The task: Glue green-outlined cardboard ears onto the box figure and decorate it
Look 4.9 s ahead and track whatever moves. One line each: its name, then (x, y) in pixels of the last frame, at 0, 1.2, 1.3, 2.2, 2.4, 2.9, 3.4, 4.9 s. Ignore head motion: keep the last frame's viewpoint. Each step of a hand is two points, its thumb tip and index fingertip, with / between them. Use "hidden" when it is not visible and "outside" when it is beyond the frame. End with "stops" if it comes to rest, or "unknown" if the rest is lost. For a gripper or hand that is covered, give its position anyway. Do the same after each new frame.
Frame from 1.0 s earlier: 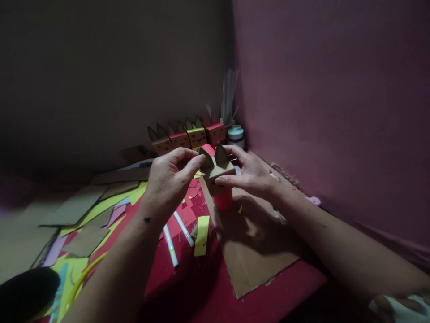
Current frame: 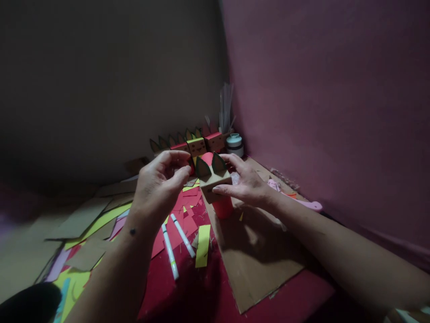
left hand: (194, 168)/(191, 160) (201, 170)/(203, 178) (201, 170)/(203, 178) (202, 171)/(205, 173) (205, 172)/(205, 173) (205, 169)/(202, 170) (202, 164)/(200, 166) (191, 157)/(191, 156)
right hand: (212, 190)/(212, 160) (210, 192)/(211, 162) (210, 192)/(211, 161) (210, 192)/(210, 162) (210, 191)/(210, 162) (211, 191)/(211, 161) (211, 190)/(212, 161) (219, 169)/(219, 158)

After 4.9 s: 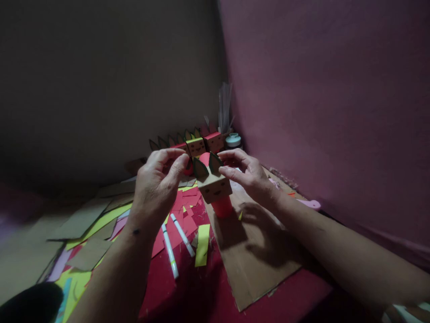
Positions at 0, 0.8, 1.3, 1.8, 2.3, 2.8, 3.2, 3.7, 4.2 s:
left hand: (190, 158)/(189, 156) (214, 152)/(211, 163) (213, 154)/(204, 166) (200, 140)/(196, 149) (202, 158)/(200, 163) (202, 158)/(198, 169) (201, 156)/(196, 169) (193, 152)/(191, 171) (191, 161)/(191, 171)
right hand: (217, 169)/(217, 159) (213, 167)/(217, 168) (213, 168)/(218, 169) (213, 164)/(215, 165) (198, 169)/(201, 167) (200, 170)/(202, 172) (200, 170)/(202, 170) (204, 156)/(206, 161) (211, 154)/(211, 155)

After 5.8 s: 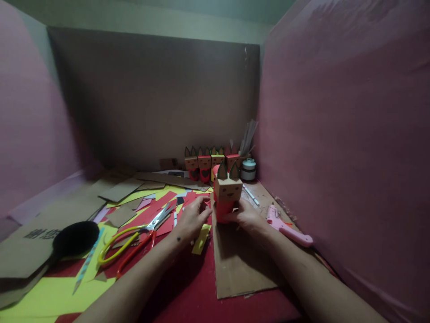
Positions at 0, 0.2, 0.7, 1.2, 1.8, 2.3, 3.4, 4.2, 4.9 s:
small yellow paper strip: (201, 240) (201, 240) (201, 240) (201, 240) (201, 240) (201, 243) (202, 223) (198, 233) (198, 228)
left hand: (215, 207)/(212, 201) (209, 207)/(206, 201) (213, 220)/(211, 213) (210, 226)/(209, 219) (210, 232)/(209, 225) (208, 233)/(206, 227) (203, 220)/(213, 208) (207, 221)/(204, 212) (212, 226)/(209, 218)
right hand: (220, 201)/(219, 197) (222, 200)/(222, 196) (223, 201)/(223, 196) (221, 204)/(222, 200) (221, 206)/(223, 203) (230, 200)/(230, 196) (247, 182)/(247, 184) (250, 195)/(245, 198) (202, 246)/(201, 257)

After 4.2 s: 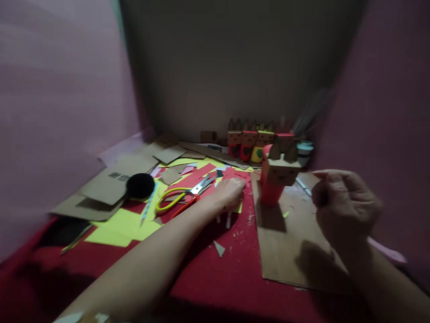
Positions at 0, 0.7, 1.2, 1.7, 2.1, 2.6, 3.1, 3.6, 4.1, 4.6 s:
small yellow paper strip: (239, 205) (240, 200) (241, 196) stops
left hand: (247, 197)/(244, 188) (251, 203)/(247, 195) (227, 168)/(227, 173) (232, 171)/(230, 175) (235, 175)/(233, 178) (236, 170)/(233, 172) (224, 174)/(220, 177) (221, 172)/(218, 176) (234, 184)/(225, 181) (249, 220)/(241, 188)
right hand: (327, 176)/(316, 179) (253, 219)/(249, 229) (244, 221)/(242, 231) (241, 231)/(255, 246) (242, 231)/(258, 248) (247, 230)/(257, 249) (243, 232)/(255, 250) (245, 230)/(256, 248) (243, 231)/(255, 249) (245, 227)/(266, 243)

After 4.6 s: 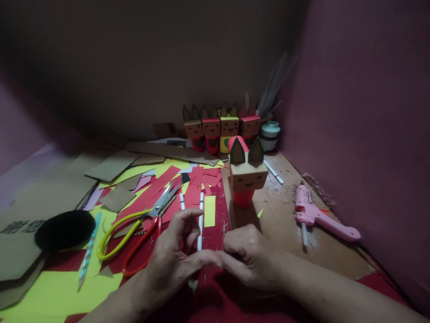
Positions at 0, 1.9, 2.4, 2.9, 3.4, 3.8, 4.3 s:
left hand: (218, 251)/(203, 213) (218, 263)/(214, 228) (216, 278)/(207, 237) (210, 270)/(214, 251) (216, 280)/(194, 249) (217, 277)/(191, 247) (214, 267)/(204, 243)
right hand: (215, 255)/(240, 268) (206, 289)/(200, 287) (221, 288)/(205, 313) (222, 285)/(208, 307) (208, 292)/(209, 302) (209, 289)/(210, 302) (211, 289)/(216, 293)

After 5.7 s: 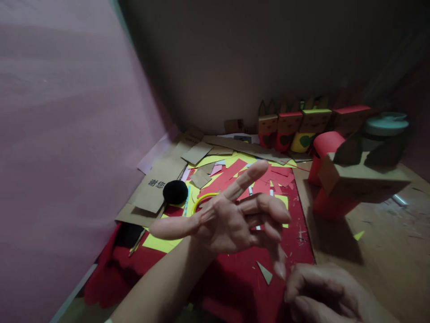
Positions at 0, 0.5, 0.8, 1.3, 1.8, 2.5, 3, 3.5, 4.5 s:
white marker with green tip: (264, 195) (264, 195) (264, 195) (264, 195) (264, 195) (264, 195) (264, 195) (264, 195) (270, 218)
left hand: (248, 210)/(256, 163) (227, 190)/(261, 163) (218, 186)/(265, 164) (247, 235)/(291, 177) (314, 289)/(310, 194) (326, 298)/(330, 276) (295, 241)/(295, 259) unknown

